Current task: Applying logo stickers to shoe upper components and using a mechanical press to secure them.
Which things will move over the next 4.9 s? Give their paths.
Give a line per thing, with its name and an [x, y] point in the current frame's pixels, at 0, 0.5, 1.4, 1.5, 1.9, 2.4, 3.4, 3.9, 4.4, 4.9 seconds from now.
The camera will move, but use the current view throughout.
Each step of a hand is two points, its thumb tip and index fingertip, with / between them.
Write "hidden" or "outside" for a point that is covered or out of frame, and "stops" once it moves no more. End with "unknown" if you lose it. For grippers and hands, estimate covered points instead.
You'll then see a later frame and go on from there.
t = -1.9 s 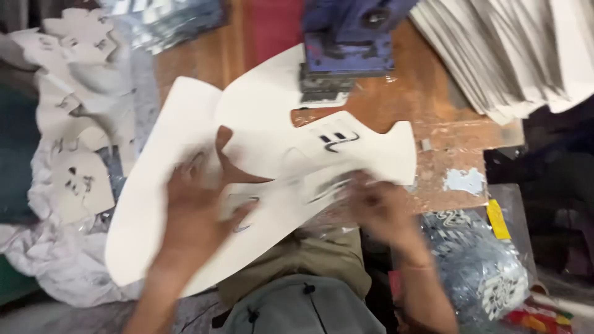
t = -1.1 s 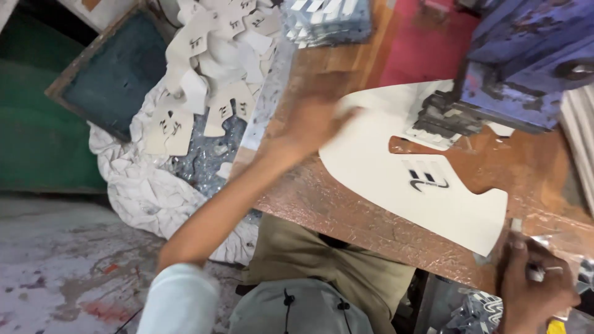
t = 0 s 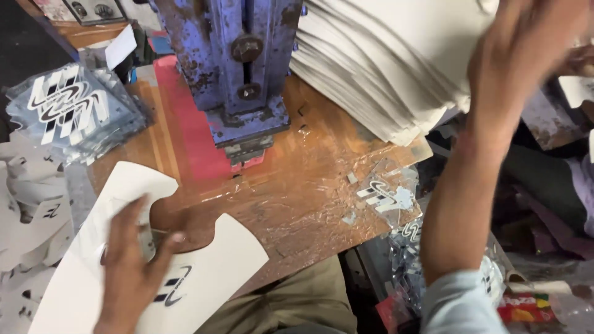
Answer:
white shoe upper with logo: [107, 283] [89, 304] stops
white shoe upper with logo: hidden [280, 233] [245, 219] [235, 221] [237, 223] [231, 191] [212, 174] [200, 183] [206, 185] [209, 190]
clear logo sticker sheet: [125, 232] [108, 237] stops
clear logo sticker sheet: [382, 195] [382, 195] [382, 195] [382, 195] [382, 195] [382, 195] [221, 222] [247, 188] [262, 148] [258, 154]
left hand: [176, 236]/[141, 198] [218, 218]/[218, 183] [218, 203]/[218, 183] [210, 198]/[208, 179] [233, 217]/[201, 168] [235, 171]/[192, 138] [245, 200]/[231, 165] [238, 205]/[229, 169] [242, 197]/[229, 166] [245, 196]/[224, 163]
right hand: [469, 34]/[466, 23] [315, 280]/[300, 269] [334, 217]/[340, 212] [341, 211]/[345, 203] [296, 201]/[304, 161] [284, 151]/[293, 122] [264, 207]/[252, 193] [265, 167]/[260, 164] [284, 131]/[278, 125] [279, 148]/[276, 139]

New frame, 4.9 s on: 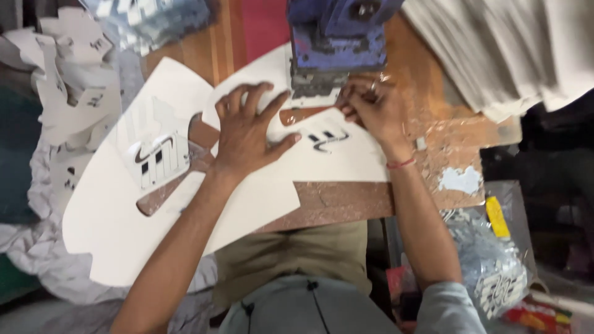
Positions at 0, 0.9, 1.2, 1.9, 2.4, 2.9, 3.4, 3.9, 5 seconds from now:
white shoe upper with logo: [130, 212] [130, 212] [130, 212] [159, 240] [175, 224] [178, 225] outside hidden hidden
white shoe upper with logo: [269, 125] [273, 125] [274, 127] [249, 128] [249, 128] [249, 128] [249, 128] [249, 128] [166, 197]
clear logo sticker sheet: [153, 148] [153, 148] [153, 148] [161, 177] [201, 164] hidden hidden hidden hidden
clear logo sticker sheet: [320, 98] [313, 100] [314, 103] hidden hidden hidden hidden hidden [190, 141]
clear double-logo sticker sheet: hidden hidden hidden hidden hidden hidden outside outside [457, 170]
left hand: [299, 142]/[285, 98] [299, 142]/[282, 96] [300, 144]/[283, 98] [149, 156]/[126, 153] [175, 137]/[199, 129] [181, 194]/[117, 144] [65, 105]/[20, 77] outside [168, 130]/[150, 117]
right hand: [347, 97]/[346, 85] [341, 95]/[341, 84] [343, 98]/[342, 86] [285, 175]/[281, 149] [230, 175]/[229, 166] [364, 261]/[355, 257] [329, 207]/[329, 195] [361, 182]/[364, 173] outside

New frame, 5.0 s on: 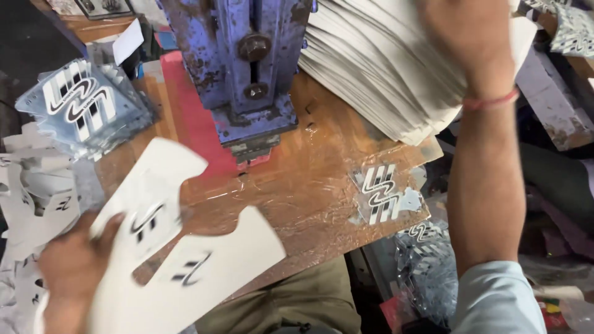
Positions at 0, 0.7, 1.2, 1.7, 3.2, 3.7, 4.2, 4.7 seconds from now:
white shoe upper with logo: [130, 283] [99, 291] [99, 291] [99, 291] [99, 291] [99, 291] [92, 313] outside
white shoe upper with logo: hidden [229, 236] [231, 195] [230, 178] [182, 185] [186, 181] [157, 262] [157, 262]
clear logo sticker sheet: [148, 221] [119, 228] [119, 228] [119, 228] [119, 228] [119, 228] [132, 238] [149, 252]
clear double-logo sticker sheet: [381, 193] [381, 193] [381, 193] [381, 193] [247, 151] [246, 152] hidden hidden
left hand: [122, 217]/[103, 210] [248, 228]/[226, 181] [240, 187]/[206, 142] [236, 162]/[201, 131] [241, 187]/[215, 154] [240, 188]/[213, 155] [160, 188]/[118, 163] [148, 227]/[120, 196]
right hand: [452, 6]/[451, 6] [293, 286]/[284, 266] [289, 175]/[296, 138] [298, 144]/[304, 119] [269, 141]/[270, 133] [267, 142]/[267, 133] [290, 169]/[287, 161] [237, 200]/[229, 161]

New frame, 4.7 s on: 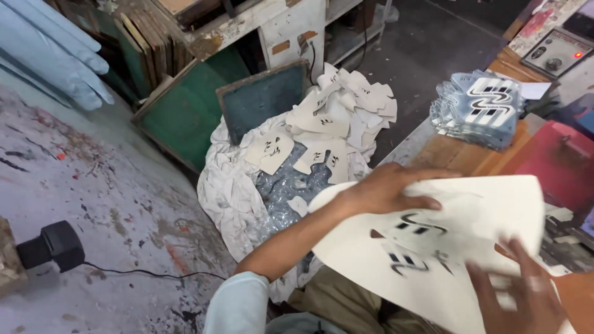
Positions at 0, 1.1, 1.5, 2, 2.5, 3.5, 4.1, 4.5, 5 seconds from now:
white shoe upper with logo: [381, 239] [319, 178] hidden hidden hidden hidden hidden hidden hidden
white shoe upper with logo: [514, 261] [514, 261] [514, 261] [514, 261] [518, 275] [353, 207] [343, 202] stops
white shoe upper with logo: hidden hidden hidden hidden hidden hidden [440, 302] [459, 248] [460, 253]
clear double-logo sticker sheet: [490, 100] [490, 100] [490, 100] [470, 103] outside outside stops
left hand: [436, 208]/[451, 176] [287, 156]/[286, 150] [427, 111]/[425, 70] [447, 90]/[455, 69] [503, 252]/[515, 218] [407, 235]/[409, 185] [459, 312]/[491, 264] [487, 248]/[513, 200] [487, 265]/[502, 233]
right hand: [473, 263]/[515, 239] outside/[344, 328] outside outside outside unknown

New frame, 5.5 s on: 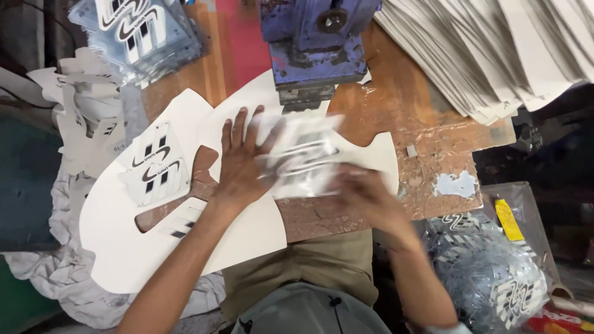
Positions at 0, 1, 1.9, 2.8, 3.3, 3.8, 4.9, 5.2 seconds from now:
white shoe upper with logo: [126, 227] [126, 227] [129, 226] [166, 243] [161, 216] [56, 199] hidden hidden
white shoe upper with logo: [260, 139] [260, 142] [255, 139] [255, 139] [255, 139] [255, 139] [170, 202] [146, 226]
white shoe upper with logo: hidden hidden hidden hidden hidden hidden outside [455, 100]
clear double-logo sticker sheet: [155, 167] [155, 167] [157, 158] outside [340, 181] [403, 142] [429, 160] [429, 160]
clear double-logo sticker sheet: [304, 158] [303, 115] hidden hidden hidden hidden [198, 141] [161, 169]
left hand: [287, 164]/[282, 121] [292, 154]/[270, 113] [147, 149]/[115, 126] [196, 325]/[203, 323] [247, 205]/[217, 160] [52, 237]/[38, 235] [170, 148]/[149, 147] [168, 178]/[126, 147]
right hand: [347, 191]/[343, 170] [323, 110]/[326, 103] [337, 177]/[339, 165] [206, 157]/[189, 138] [360, 191]/[360, 189] [395, 159]/[407, 143] outside outside

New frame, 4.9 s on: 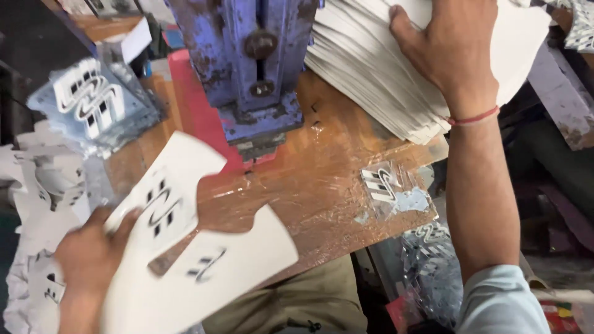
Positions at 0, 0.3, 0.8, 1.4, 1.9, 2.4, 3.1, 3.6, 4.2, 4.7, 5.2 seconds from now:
white shoe upper with logo: [141, 274] [116, 306] [100, 297] stops
white shoe upper with logo: [506, 42] [380, 132] [241, 231] [222, 196] [224, 187] [222, 185] [213, 186] [216, 186] stops
clear double-logo sticker sheet: [381, 186] [381, 186] [381, 186] [381, 186] [381, 186] [428, 151] [233, 207] [262, 154] [257, 156] [254, 155] [258, 157]
clear double-logo sticker sheet: [162, 204] [126, 242] [122, 230] stops
left hand: [134, 217]/[111, 220] [135, 250]/[86, 228] [218, 212]/[215, 168] [236, 172]/[205, 132] [241, 185]/[226, 156] [247, 202]/[228, 168] [247, 199]/[232, 167] [248, 198]/[234, 173] [243, 190]/[225, 162] [240, 188]/[221, 160] [243, 188]/[225, 158]
right hand: [406, 15]/outside [560, 51]/[547, 4] [303, 287]/[297, 278] [279, 155]/[287, 131] [327, 209]/[347, 157] [440, 184]/[437, 183] [256, 206]/[254, 185] [278, 141]/[277, 135] [279, 145]/[275, 138] [276, 143]/[273, 136] [281, 145]/[278, 138]

